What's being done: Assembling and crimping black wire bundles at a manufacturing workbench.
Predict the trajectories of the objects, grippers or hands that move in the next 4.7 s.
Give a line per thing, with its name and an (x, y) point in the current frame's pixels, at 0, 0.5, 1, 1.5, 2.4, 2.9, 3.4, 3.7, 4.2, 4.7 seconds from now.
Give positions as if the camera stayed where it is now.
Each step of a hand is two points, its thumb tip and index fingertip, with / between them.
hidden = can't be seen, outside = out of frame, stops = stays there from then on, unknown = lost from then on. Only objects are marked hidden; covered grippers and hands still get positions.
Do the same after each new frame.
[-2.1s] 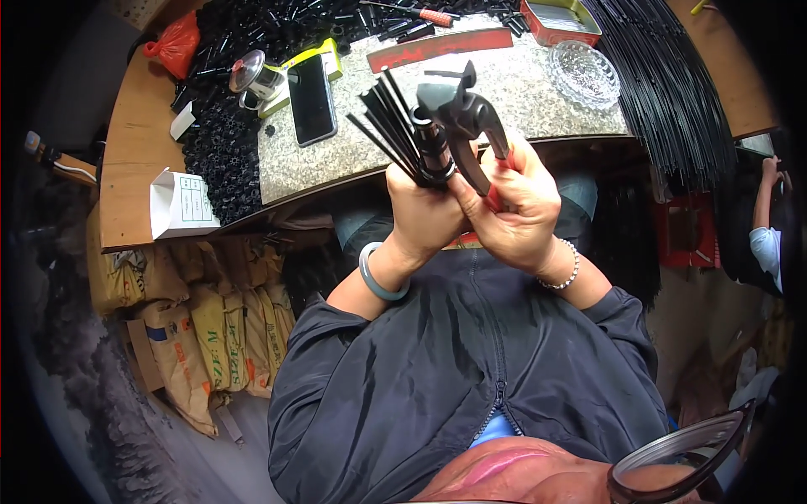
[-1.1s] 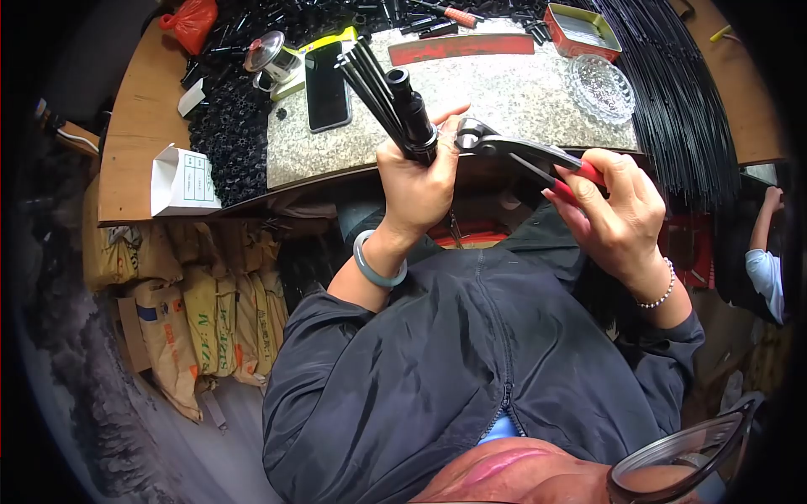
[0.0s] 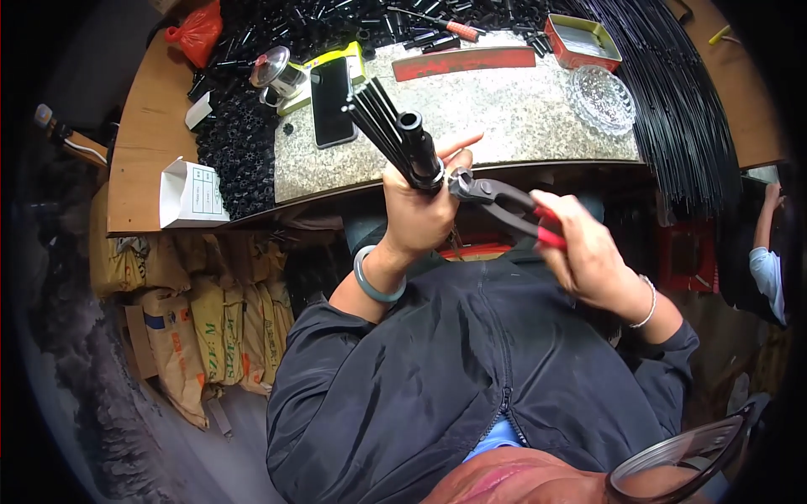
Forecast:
red-handled end-cutting pliers: (520, 213) (512, 251) (511, 219) (559, 116) (590, 63) (569, 205) (515, 278) (511, 275) (510, 269) (505, 266)
black umbrella rib bundle with runner: (415, 164) (413, 174) (415, 165) (389, 163) (427, 163) (449, 167) (443, 170) (437, 171) (433, 169) (425, 172)
left hand: (467, 158)/(473, 135) (468, 171)/(477, 146) (468, 166)/(479, 142) (452, 159)/(457, 139) (482, 157)/(487, 138) (506, 171)/(507, 144) (500, 180)/(495, 140) (497, 182)/(493, 143) (491, 178)/(491, 142) (482, 176)/(480, 139)
right hand: (543, 241)/(541, 193) (541, 322)/(515, 292) (533, 246)/(505, 203) (585, 134)/(578, 120) (594, 81)/(600, 80) (508, 187)/(513, 184) (476, 190)/(487, 183) (471, 185)/(480, 179) (468, 184)/(477, 177) (455, 190)/(468, 180)

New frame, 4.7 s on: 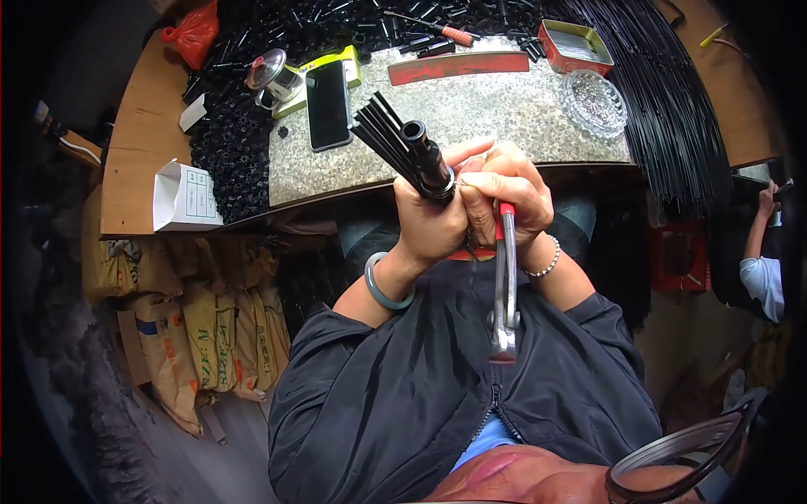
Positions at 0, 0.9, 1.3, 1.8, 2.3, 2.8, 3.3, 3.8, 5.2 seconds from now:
red-handled end-cutting pliers: (506, 265) (488, 254) (486, 255) (496, 255) (513, 202) (508, 208) (503, 207) (500, 188) (536, 142)
black umbrella rib bundle with runner: (425, 173) (414, 170) (416, 172) (424, 178) (387, 154) (408, 158) (399, 152) (399, 155) (491, 241)
left hand: (482, 176)/(479, 141) (464, 175)/(471, 141) (464, 178)/(470, 143) (478, 187)/(469, 145) (436, 145)/(444, 126) (459, 153)/(466, 133) (453, 146)/(460, 125) (438, 146)/(447, 123) (300, 139)/(293, 117)
right hand: (456, 190)/(470, 180) (445, 193)/(456, 176) (447, 194)/(455, 179) (448, 205)/(456, 185) (530, 237)/(525, 230) (533, 237)/(518, 222) (518, 228)/(510, 236) (522, 217)/(540, 212) (491, 216)/(496, 225)

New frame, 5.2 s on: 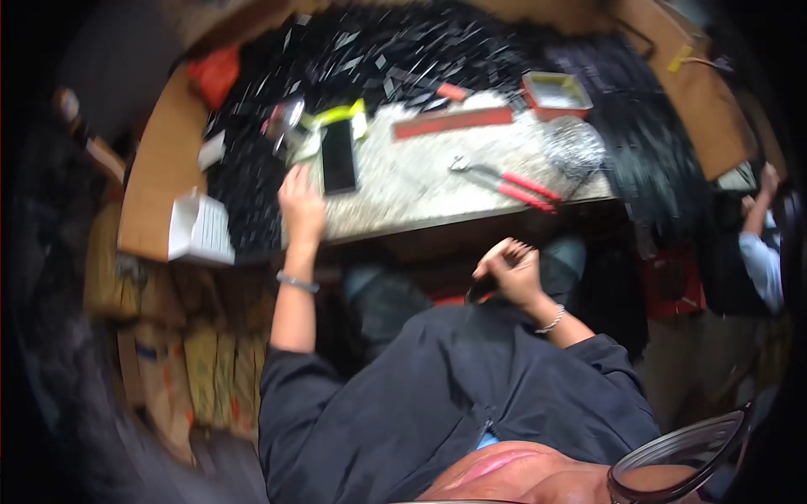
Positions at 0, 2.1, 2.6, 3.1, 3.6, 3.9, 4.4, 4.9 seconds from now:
black umbrella rib bundle with runner: (485, 280) (492, 238) (506, 232) (509, 239) (508, 229) (507, 241) (500, 250) (472, 187)
small black notched plastic cap: hidden (505, 154) (514, 167) (521, 176) (512, 170) (501, 179) (489, 187) (471, 170)
thin silver binding wire: hidden hidden hidden hidden (494, 161) (515, 174) (513, 188) (493, 189)
left hand: (313, 185)/(308, 165) (496, 171)/(502, 140) (502, 183)/(509, 157) (506, 192)/(514, 170) (510, 186)/(490, 98) (503, 195)/(511, 160) (497, 204)/(513, 168) (491, 178)/(496, 109)
right hand: (484, 257)/(490, 265) (483, 228)/(472, 231) (524, 198)/(501, 195) (525, 197)/(490, 192) (525, 200)/(489, 197) (498, 210)/(510, 212) (504, 219)/(500, 197) (468, 211)/(468, 209)

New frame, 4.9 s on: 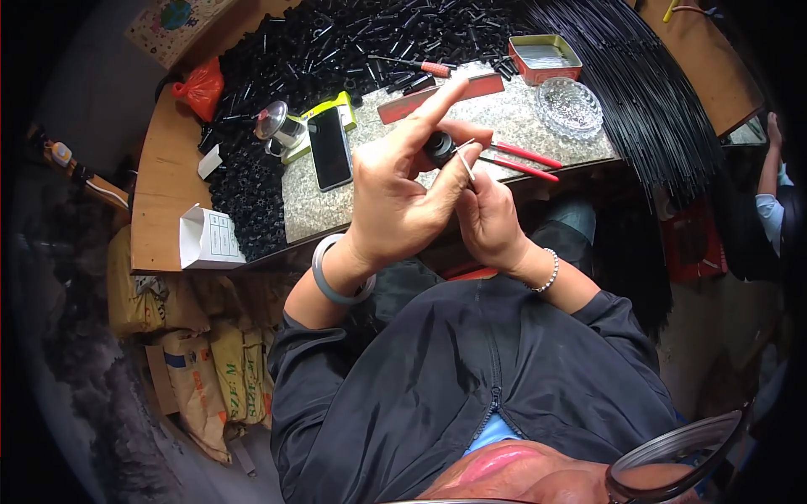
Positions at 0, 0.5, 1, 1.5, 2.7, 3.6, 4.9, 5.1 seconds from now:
red-handled end-cutting pliers: (509, 156) (509, 156) (496, 151) (524, 152) (512, 243) (498, 212) (539, 91) (547, 104)
black umbrella rib bundle with runner: (448, 164) (425, 200) (383, 194) (401, 187) (426, 204) (427, 200) (423, 203) (433, 201)
small black notched plastic cap: (439, 147) (419, 184) (370, 182) (396, 172) (423, 191) (424, 189) (416, 193) (428, 193)
thin silver binding wire: (465, 164) (439, 199) (397, 185) (416, 173) (449, 197) (438, 191) hidden hidden
left hand: (463, 153)/(455, 80) (462, 166)/(486, 173) (406, 153)/(425, 145) (417, 152)/(434, 149) (449, 165)/(464, 160) (449, 164)/(462, 155) (450, 168)/(461, 158) (456, 165)/(468, 156)
right hand: (450, 189)/(453, 186) (461, 235)/(440, 200) (492, 182)/(503, 177) (535, 189)/(532, 168) (538, 277)/(520, 256) (526, 234)/(498, 198) (567, 102)/(566, 97) (559, 105)/(555, 100)

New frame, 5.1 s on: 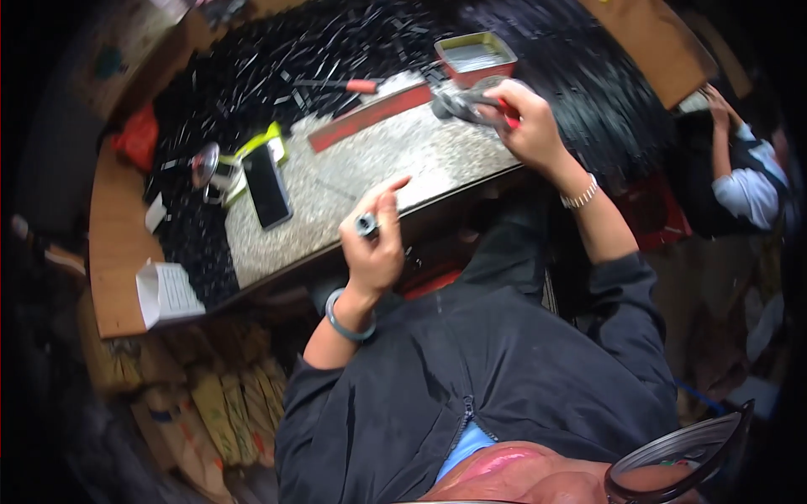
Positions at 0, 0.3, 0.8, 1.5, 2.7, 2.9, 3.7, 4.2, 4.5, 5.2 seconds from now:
red-handled end-cutting pliers: (483, 108) (437, 287) (441, 300) (431, 294) (432, 222) (417, 229) (453, 157) (464, 150) stops
black umbrella rib bundle with runner: (371, 233) (396, 234) (387, 242) (380, 240) (346, 227) (337, 220) (370, 229) (327, 236) (296, 371) (383, 353)
small black notched plastic cap: (364, 226) (391, 222) (383, 230) (375, 228) (340, 214) (328, 207) (351, 181) (327, 175) hidden hidden
left hand: (389, 193)/(402, 180) (417, 196)/(427, 182) (406, 202)/(418, 185) (402, 204)/(414, 185) (357, 186)/(378, 170) (347, 180)/(374, 166) (396, 202)/(402, 190) (342, 235)/(310, 211) (305, 367)/(284, 359) (392, 370)/(382, 360)
right hand: (495, 109)/(491, 104) (413, 236)/(416, 217) (397, 249)/(398, 234) (386, 241)/(391, 229) (457, 246)/(479, 250) (442, 243)/(442, 245) (476, 176)/(473, 148) (465, 234)/(449, 234) (460, 260)/(454, 265) (451, 278)/(442, 285)

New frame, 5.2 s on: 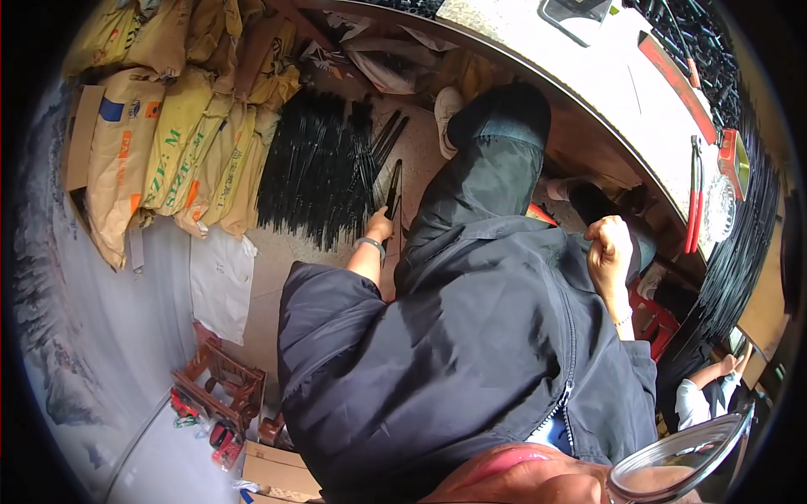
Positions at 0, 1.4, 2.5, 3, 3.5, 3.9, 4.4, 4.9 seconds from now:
black umbrella rib bundle with runner: (392, 202) (373, 234) hidden hidden hidden hidden hidden hidden
bunch of long black umbrella ribs: hidden hidden hidden hidden (750, 238) (776, 265) hidden hidden
left hand: (387, 225)/(384, 207) (368, 274)/(363, 255) (491, 144)/(490, 148) (492, 138)/(485, 139) (497, 138)/(487, 138) (543, 160)/(539, 160) unknown
right hand: (598, 239)/(594, 239) (573, 229)/(566, 230) (729, 267)/(731, 269) (739, 239)/(739, 239) (747, 248)/(744, 251) (766, 291)/(765, 294) unknown

